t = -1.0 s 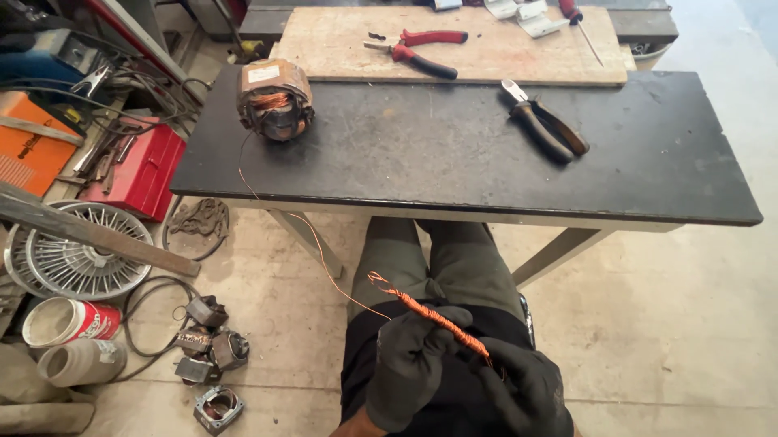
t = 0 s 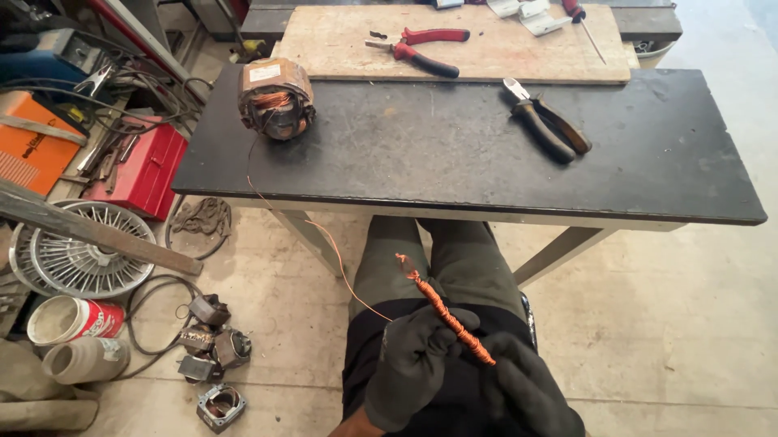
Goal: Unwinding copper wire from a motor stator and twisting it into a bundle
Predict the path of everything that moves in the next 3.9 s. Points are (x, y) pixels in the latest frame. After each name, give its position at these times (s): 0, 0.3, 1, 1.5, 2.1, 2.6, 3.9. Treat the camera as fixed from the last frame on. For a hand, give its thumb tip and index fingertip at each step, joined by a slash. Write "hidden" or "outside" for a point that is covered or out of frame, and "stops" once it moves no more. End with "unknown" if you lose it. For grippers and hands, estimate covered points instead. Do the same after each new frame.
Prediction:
twisted copper wire bundle: (446, 314) (446, 311) (433, 308) (434, 304) (433, 298) (447, 288) (441, 308)
left hand: (440, 331)/(473, 325) (436, 332)/(469, 325) (429, 320)/(455, 315) (435, 312)/(454, 306) (430, 310)/(446, 303) (439, 305)/(446, 284) (465, 329)/(462, 332)
right hand: (499, 363)/(476, 362) (500, 366)/(484, 359) (475, 377)/(493, 406) (484, 358)/(475, 335) (493, 361)/(479, 336) (499, 333)/(479, 359) (495, 337)/(482, 319)

